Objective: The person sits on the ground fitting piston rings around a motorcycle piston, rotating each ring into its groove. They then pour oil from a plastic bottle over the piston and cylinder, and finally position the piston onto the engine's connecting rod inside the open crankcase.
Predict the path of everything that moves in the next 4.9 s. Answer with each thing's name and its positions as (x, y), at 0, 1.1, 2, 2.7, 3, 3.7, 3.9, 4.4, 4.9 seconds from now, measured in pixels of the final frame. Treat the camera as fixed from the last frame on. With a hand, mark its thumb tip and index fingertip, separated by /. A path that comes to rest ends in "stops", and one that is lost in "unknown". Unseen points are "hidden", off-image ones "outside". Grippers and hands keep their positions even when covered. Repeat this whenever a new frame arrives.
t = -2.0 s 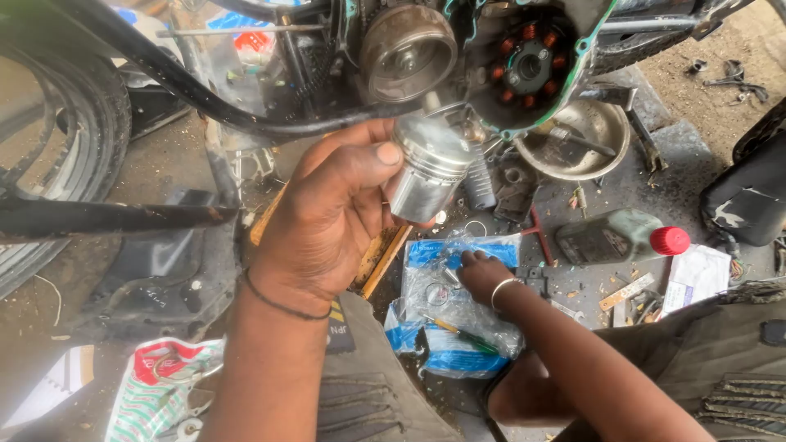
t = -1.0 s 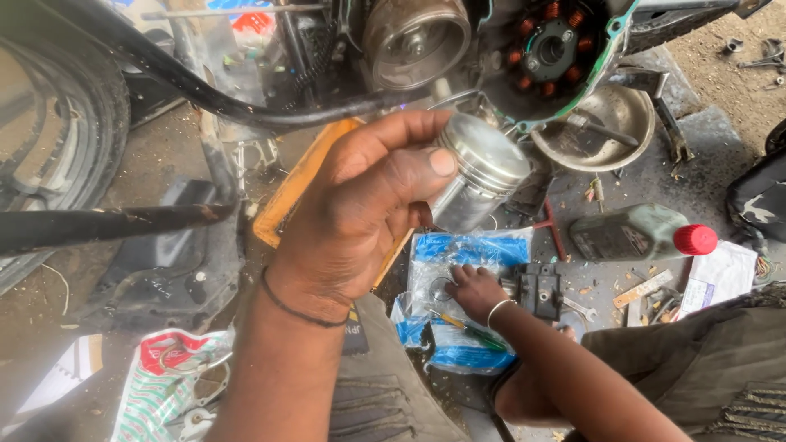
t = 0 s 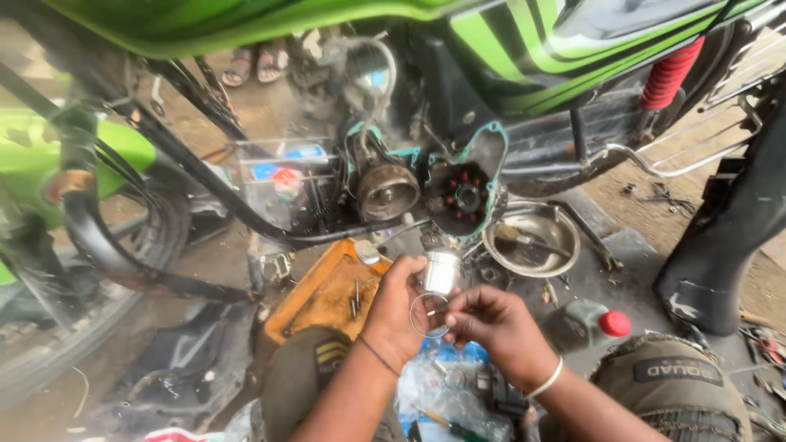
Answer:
silver motorcycle piston: (440, 271) (437, 270) (429, 255) (447, 272) (454, 273) (457, 272) (456, 271) (458, 273) (462, 281)
thin metal piston ring: (430, 314) (464, 310) (445, 315) (507, 296) (499, 296) (498, 296) (498, 295) (499, 295) (506, 294)
left hand: (417, 259)/(442, 264) (413, 265)/(430, 254) (404, 252)/(435, 244) (428, 279)/(447, 240) (441, 284)/(452, 243) stops
right hand: (453, 319)/(450, 311) (491, 305)/(473, 326) (475, 333)/(467, 318) (525, 312)/(529, 302) (515, 316)/(518, 301) (518, 314)/(520, 299) (521, 313)/(522, 298) (519, 314)/(523, 301) (520, 317)/(521, 289)

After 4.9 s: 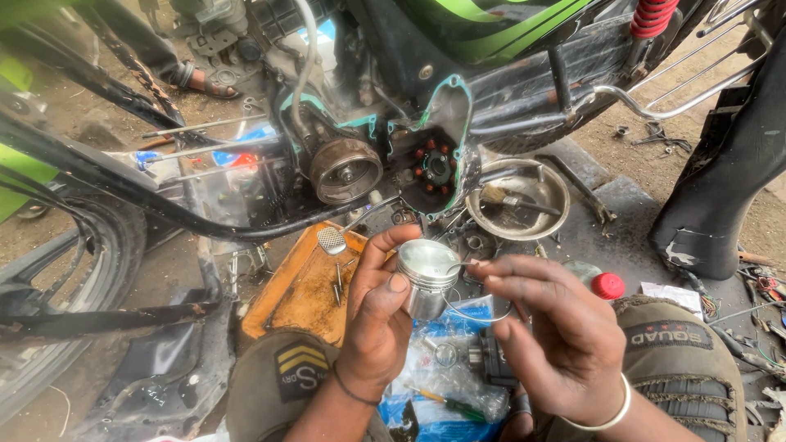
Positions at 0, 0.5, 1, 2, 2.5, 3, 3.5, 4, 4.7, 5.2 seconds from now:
silver motorcycle piston: (426, 276) (444, 286) (453, 289) (444, 285) (435, 291) (429, 299) (428, 307) (429, 301) (426, 292) (433, 302)
thin metal piston ring: (476, 292) (475, 281) (467, 274) (452, 276) (442, 284) (441, 297) (438, 304) (440, 298) (435, 290) (441, 296)
left hand: (400, 284)/(414, 230) (412, 282)/(440, 245) (422, 272)/(440, 254) (417, 287)/(443, 254) (398, 275)/(449, 272) (401, 274)/(453, 277) (406, 277)/(445, 275) (405, 263)/(447, 272) (403, 271)/(422, 260) (409, 279)/(428, 262)
right hand: (495, 318)/(494, 284) (485, 305)/(481, 269) (488, 304)/(473, 264) (483, 304)/(461, 268) (461, 317)/(470, 293) (477, 321)/(467, 300) (468, 335)/(462, 314) (459, 332)/(463, 306) (464, 307)/(464, 291) (460, 293)/(451, 284)

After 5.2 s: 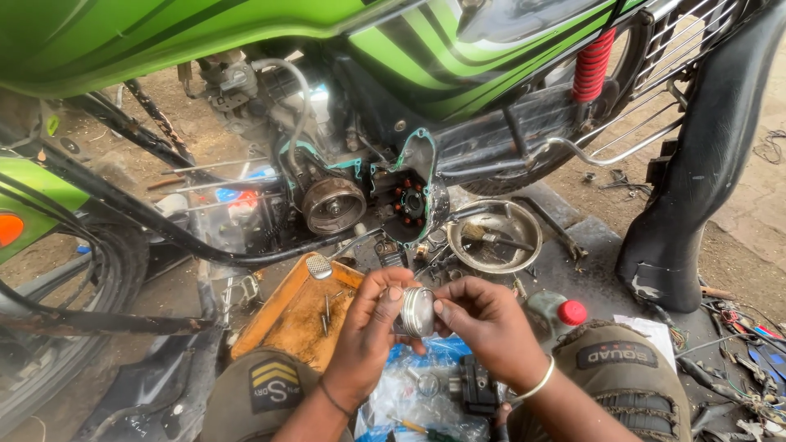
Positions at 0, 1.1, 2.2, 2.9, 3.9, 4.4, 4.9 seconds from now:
silver motorcycle piston: (414, 312) (417, 332) (424, 325) (425, 331) (416, 326) (414, 325) (407, 320)
thin metal piston ring: (424, 312) (443, 335) (442, 322) hidden (432, 319) (429, 318) (423, 311)
left hand: (393, 291)/(411, 279) (439, 362)/(427, 316) (442, 353)/(432, 290) (429, 346)/(440, 285) (425, 338)/(422, 304) (423, 335)/(421, 302) (419, 324)/(408, 294)
right hand: (440, 309)/(432, 301) (445, 336)/(448, 321) (448, 318)/(440, 316) (441, 336)/(446, 325) (434, 334)/(439, 327) (432, 332)/(439, 328) (427, 325)/(429, 319)

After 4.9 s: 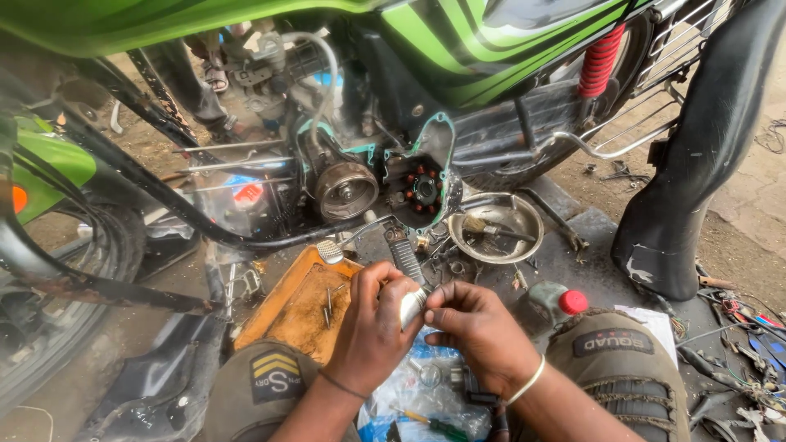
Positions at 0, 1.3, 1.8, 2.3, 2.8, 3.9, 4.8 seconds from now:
silver motorcycle piston: (411, 306) (406, 304) (409, 302) (430, 304) stops
thin metal piston ring: (426, 298) (421, 296) (427, 295) (449, 303) stops
left hand: (423, 311)/(412, 280) (426, 307)/(405, 278) (429, 305)/(405, 276) (455, 332)/(427, 274) (457, 352)/(427, 273) (456, 364)/(428, 282) (453, 355)/(428, 282)
right hand: (431, 312)/(432, 306) (434, 318)/(428, 305) (441, 315)/(438, 305) (451, 343)/(432, 274) (444, 351)/(445, 283) (449, 346)/(441, 281) (449, 351)/(438, 281)

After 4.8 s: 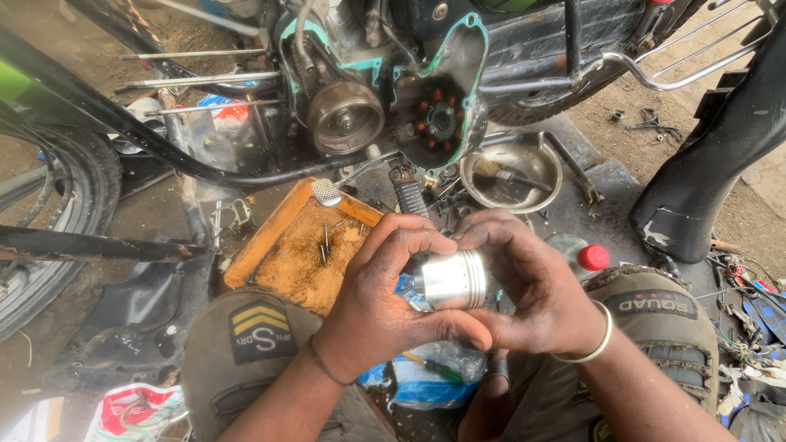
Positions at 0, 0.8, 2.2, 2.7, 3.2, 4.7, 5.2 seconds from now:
silver motorcycle piston: (453, 280) (440, 289) (270, 208) (296, 185) (301, 186) (366, 219) (365, 206)
left hand: (476, 343)/(448, 247) (472, 364)/(422, 248) (242, 202)/(275, 184) (284, 174)/(296, 157) (288, 175)/(300, 153) (353, 203)/(368, 205) (347, 197)/(365, 178)
right hand: (466, 332)/(461, 246) (464, 307)/(449, 257) (478, 358)/(489, 344) (421, 339)/(423, 332) (409, 301)/(415, 302) (414, 308)/(417, 294) (398, 317)/(410, 312)

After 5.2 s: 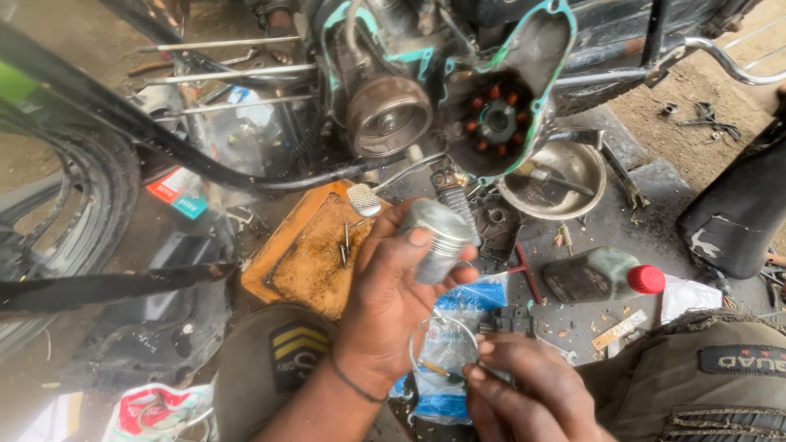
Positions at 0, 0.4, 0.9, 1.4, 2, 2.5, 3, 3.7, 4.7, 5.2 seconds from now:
silver motorcycle piston: (435, 242) (448, 254) (449, 257) (453, 254) (489, 263) (487, 254) (494, 259) (498, 277) (499, 316) (508, 311)
thin metal piston ring: (443, 349) (422, 369) (425, 373) (480, 364) (536, 318) (544, 312) (553, 310) (555, 304) (532, 316) (525, 310)
left hand: (419, 235)/(431, 206) (431, 257)/(448, 209) (428, 263)/(451, 214) (427, 249)/(456, 211) (476, 263)/(483, 221) (492, 287)/(466, 213) (503, 292)/(474, 219) (483, 282)/(491, 231) (485, 315)/(514, 274) (486, 291)/(505, 262)
right hand: (466, 369)/(484, 369) (439, 408)/(435, 386) (436, 423)/(431, 395) (474, 422)/(480, 400) (541, 357)/(560, 355) (573, 350)/(584, 338) (572, 350)/(584, 340) (588, 344)/(579, 333) (527, 364)/(546, 282) (508, 367)/(532, 269)

